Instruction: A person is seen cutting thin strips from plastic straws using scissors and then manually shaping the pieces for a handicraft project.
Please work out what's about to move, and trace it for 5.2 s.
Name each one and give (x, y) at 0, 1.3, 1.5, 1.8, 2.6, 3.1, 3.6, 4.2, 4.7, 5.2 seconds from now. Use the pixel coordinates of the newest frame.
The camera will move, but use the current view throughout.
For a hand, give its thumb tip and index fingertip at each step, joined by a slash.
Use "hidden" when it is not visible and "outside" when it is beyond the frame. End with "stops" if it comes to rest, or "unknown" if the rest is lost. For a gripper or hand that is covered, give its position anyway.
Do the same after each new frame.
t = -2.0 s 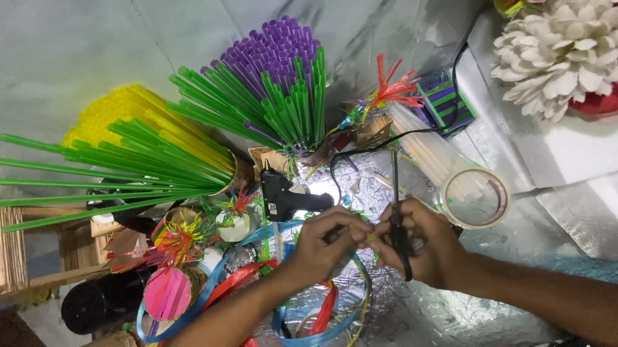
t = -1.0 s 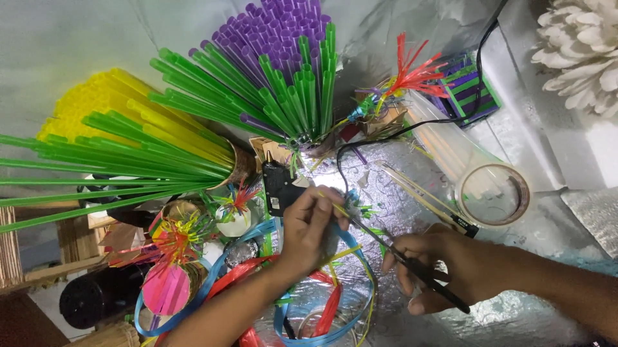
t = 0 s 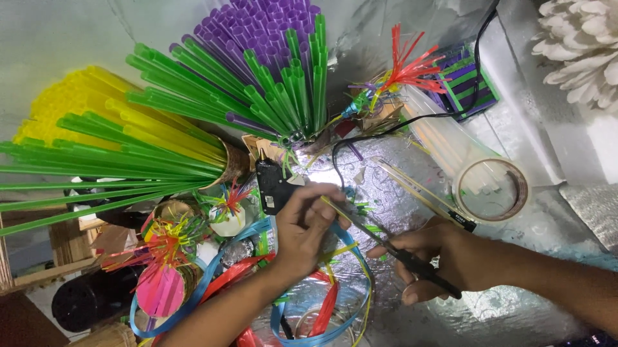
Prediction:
short yellow straw piece: (332, 205) (337, 208) (337, 210) (346, 216) (346, 216) (339, 207) (330, 200) (341, 206) stops
left hand: (332, 210)/(337, 192) (329, 208)/(337, 198) (324, 203)/(336, 200) (335, 211)/(345, 209) (337, 213)/(347, 209) (334, 208)/(338, 190) (321, 199)/(323, 184) (337, 208)/(335, 192) (338, 210)/(337, 196) (335, 207)/(339, 193)

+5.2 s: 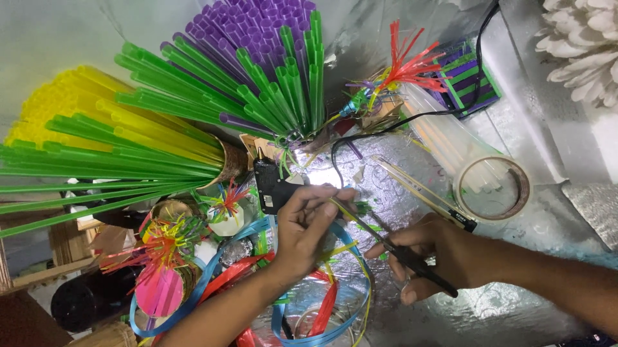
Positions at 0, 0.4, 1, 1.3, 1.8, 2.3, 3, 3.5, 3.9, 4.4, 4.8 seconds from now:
short yellow straw piece: (342, 209) (340, 207) (337, 204) (338, 205) (338, 206) (346, 211) (351, 215) stops
left hand: (333, 207)/(338, 193) (328, 205)/(335, 190) (325, 203)/(329, 189) (325, 202)/(331, 189) (323, 200)/(330, 194) (331, 203)/(338, 197) (337, 206)/(342, 202) (336, 205)/(341, 200) (335, 205)/(341, 200) (341, 207)/(341, 208) (340, 206)/(342, 206)

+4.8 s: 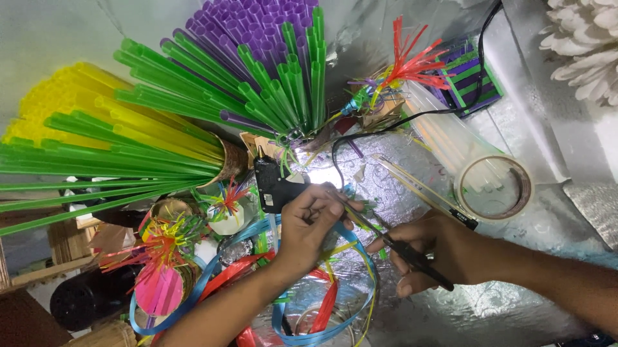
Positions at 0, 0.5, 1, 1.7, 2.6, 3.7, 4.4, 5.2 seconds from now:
short yellow straw piece: (354, 217) (352, 212) (338, 204) (337, 203) (339, 204) (335, 202) (346, 210) (344, 209)
left hand: (341, 205)/(343, 205) (355, 218)/(349, 203) (330, 204)/(327, 188) (327, 200)/(327, 187) (332, 202)/(331, 188) (317, 193)/(329, 188) (331, 201)/(343, 197) (330, 200)/(340, 196)

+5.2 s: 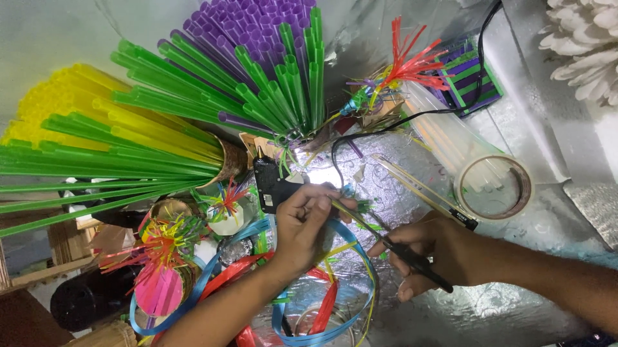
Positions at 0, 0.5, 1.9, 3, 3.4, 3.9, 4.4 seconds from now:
left hand: (329, 201)/(339, 197) (337, 208)/(343, 208) (333, 204)/(334, 189) (327, 203)/(328, 188) (320, 198)/(326, 187) (319, 197)/(326, 188) (322, 198)/(330, 190)

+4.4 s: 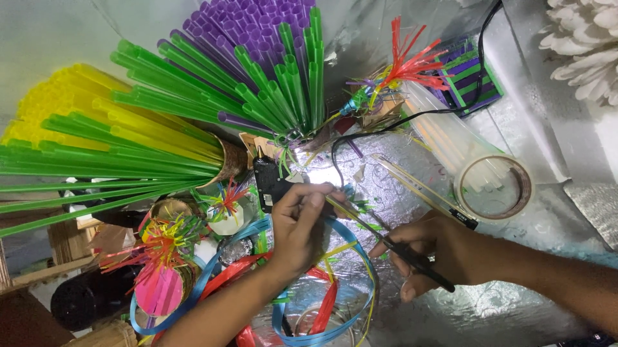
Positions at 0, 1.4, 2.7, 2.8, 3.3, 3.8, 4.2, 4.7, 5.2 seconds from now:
short yellow straw piece: (338, 206) (348, 214) (348, 214) (348, 214) (350, 215) (351, 215) (340, 206) (338, 205) (335, 203)
left hand: (321, 198)/(330, 190) (333, 204)/(341, 204) (333, 204)/(341, 204) (332, 205)/(340, 203) (336, 204)/(342, 205) (347, 213)/(346, 206) (332, 204)/(333, 192) (324, 201)/(326, 189) (319, 195)/(324, 184)

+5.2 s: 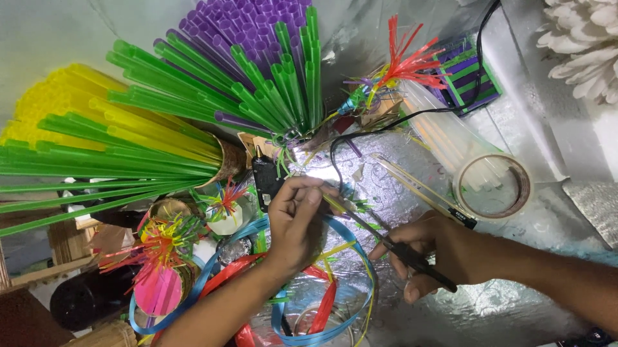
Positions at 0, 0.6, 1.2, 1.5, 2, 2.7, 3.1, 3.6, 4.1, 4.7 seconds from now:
right hand: (401, 301)/(375, 261) (402, 301)/(374, 260) (402, 300)/(374, 259) (403, 302)/(375, 259) (402, 300)/(375, 258) (403, 299)/(373, 258) (399, 298)/(373, 257) (389, 296)/(364, 254) (390, 296)/(374, 259) (390, 296)/(372, 254)

